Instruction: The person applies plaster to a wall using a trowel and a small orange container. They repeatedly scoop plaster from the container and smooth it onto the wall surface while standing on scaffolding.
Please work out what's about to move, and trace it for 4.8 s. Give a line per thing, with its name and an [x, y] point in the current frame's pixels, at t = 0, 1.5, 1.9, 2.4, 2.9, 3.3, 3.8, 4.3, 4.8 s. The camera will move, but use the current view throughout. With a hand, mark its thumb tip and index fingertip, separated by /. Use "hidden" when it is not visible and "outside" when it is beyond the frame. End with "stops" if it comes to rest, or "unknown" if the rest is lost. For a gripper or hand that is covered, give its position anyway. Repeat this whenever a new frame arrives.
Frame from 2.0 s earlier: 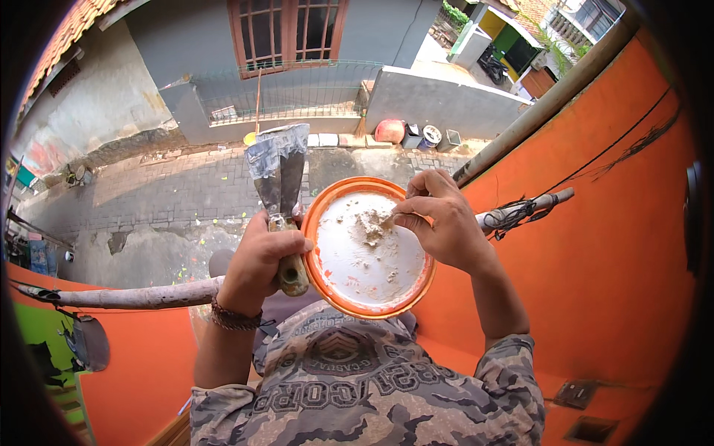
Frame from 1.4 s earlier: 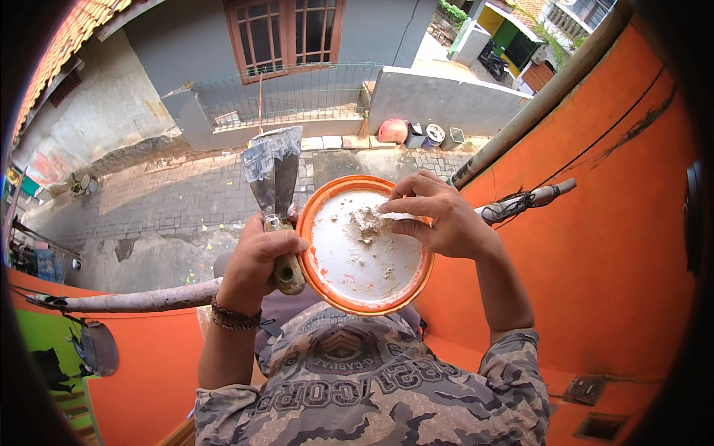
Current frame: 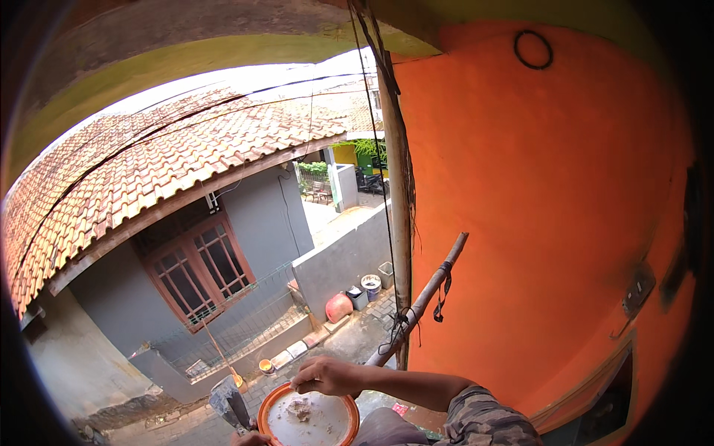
orange plastic lid with plaster: [308, 419] [292, 396] [293, 390] [292, 394] [291, 389] stops
narrow putty knife: [229, 416] [220, 401] [219, 399] [224, 401] [217, 396] hidden hidden hidden hidden
left hand: [261, 430]/[266, 438] [243, 428]/[251, 432] [248, 429]/[255, 429] [252, 433]/[258, 434] [242, 428]/[251, 429] [236, 422]/[241, 425] [235, 428]/[240, 431] [245, 420]/[254, 418] [236, 424]/[238, 429]
right hand: [302, 390]/[296, 386] outside outside outside outside outside outside outside outside

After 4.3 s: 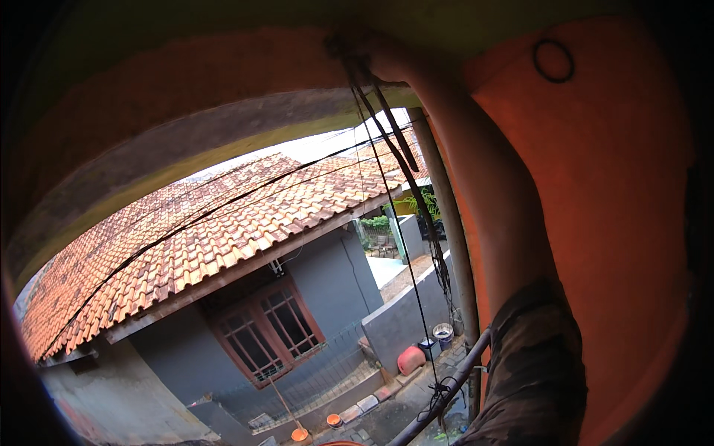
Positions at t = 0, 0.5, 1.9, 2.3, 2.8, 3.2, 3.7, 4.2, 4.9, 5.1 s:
orange plastic lid with plaster: [340, 444] outside hidden [342, 445] outside outside outside outside outside outside
right hand: [360, 47]/[343, 41] [349, 42]/[333, 40] [348, 48]/[336, 40] [347, 40]/[343, 32] [341, 42]/[338, 34] [338, 53]/[334, 37] [373, 63]/[367, 43] [358, 104]/[375, 79] [361, 46]/[367, 40] [342, 42]/[348, 37]

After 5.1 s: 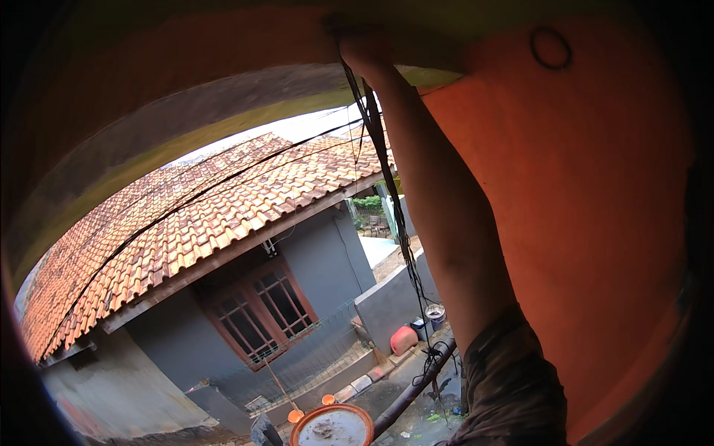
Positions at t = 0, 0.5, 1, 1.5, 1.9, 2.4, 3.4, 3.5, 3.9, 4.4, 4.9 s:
narrow putty knife: [262, 434] [258, 429] [256, 431] [254, 433] [258, 435] [252, 435] [252, 432] [251, 433] [256, 439] outside outside
wide putty knife: [271, 430] hidden hidden hidden [266, 433] hidden hidden hidden [265, 435] [263, 439] [261, 441]
right hand: [339, 21]/[344, 16] [321, 45]/[329, 29] [339, 79]/[352, 59] [411, 101]/[407, 87] [436, 68]/[405, 65] [378, 52]/[360, 56] [380, 72]/[372, 55] [384, 78]/[369, 54] [390, 62]/[390, 50] [303, 83]/[311, 68] [287, 209]/[288, 193]

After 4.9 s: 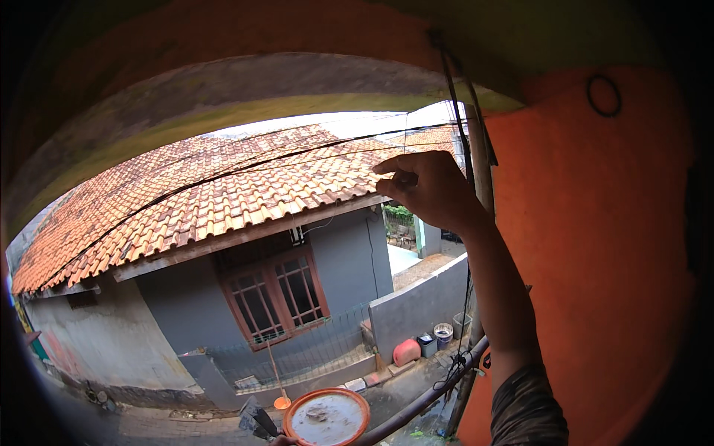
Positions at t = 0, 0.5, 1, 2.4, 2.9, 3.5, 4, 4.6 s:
orange plastic lid with plaster: [327, 420] [333, 419] [328, 421] [344, 428] [327, 422] [310, 415] [319, 415] [313, 420]
narrow putty knife: [255, 425] [272, 432] [276, 425] [277, 429] [265, 431] [254, 441] [252, 433] [242, 420]
wide putty knife: [266, 419] [274, 421] [280, 415] [282, 417] [267, 420] [254, 430] [255, 423] [250, 416]
left hand: [282, 432]/[291, 441] [302, 437]/[301, 429] [305, 432]/[302, 422] [294, 427]/[307, 435] [293, 433]/[297, 432] [283, 442]/[275, 433] [285, 441]/[279, 432] [272, 433]/outside
right hand: [383, 189]/[382, 176] [324, 370]/[319, 356] [282, 387]/[279, 378] [274, 374]/[267, 370] [347, 387]/[350, 381] [369, 391]/[367, 384] [369, 398]/[370, 392] [353, 404]/[350, 395]

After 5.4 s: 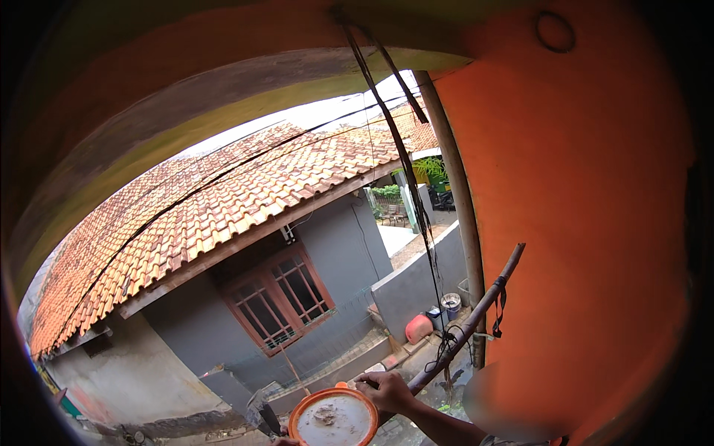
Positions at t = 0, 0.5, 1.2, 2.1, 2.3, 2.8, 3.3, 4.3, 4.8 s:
narrow putty knife: [261, 423] [273, 423] [271, 415] [269, 416] [272, 421] [276, 424] [277, 430] stops
wide putty knife: [270, 417] [280, 414] [279, 413] [278, 414] [279, 414] [283, 416] [282, 420] [281, 418] [282, 409]
left hand: [288, 433]/outside [300, 434]/[298, 445] [289, 432]/[294, 441] [294, 435]/[298, 444] [295, 436]/[299, 445] [300, 431]/[306, 441] [304, 441]/[302, 432] [305, 442]/[301, 429] [305, 442]/[298, 425]
right hand: [359, 385]/[360, 380] [359, 388]/[362, 381] [355, 386]/[357, 380] [355, 388]/[355, 383] [355, 389]/[357, 384] [359, 387]/[360, 383] [334, 386]/[331, 380] [282, 411]/[295, 412] [277, 392]/[286, 399]

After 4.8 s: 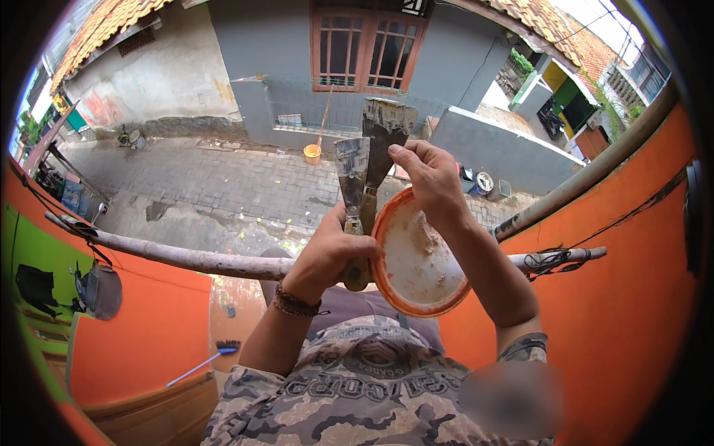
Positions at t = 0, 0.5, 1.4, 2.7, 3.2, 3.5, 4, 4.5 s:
narrow putty knife: [353, 203] [352, 211] [353, 214] [362, 214] [364, 218] [360, 217] [347, 199] [345, 199]
wide putty knife: [376, 173] [482, 126] [467, 280] [462, 241] [446, 239] [454, 238] [522, 232] [623, 210]
left hand: [382, 246]/[379, 209] [370, 238]/[372, 216] [383, 245]/[381, 217] [391, 244]/[387, 221] [388, 248]/[389, 229] [387, 243]/[388, 228] [375, 229]/[377, 211] [367, 230]/[374, 214]
right hand: [395, 147]/[391, 162] [509, 113]/[492, 108] [473, 278]/[469, 256] [483, 238]/[464, 225] [472, 231]/[473, 231] [468, 228]/[448, 223] [534, 247]/[507, 195] [630, 225]/[619, 155]

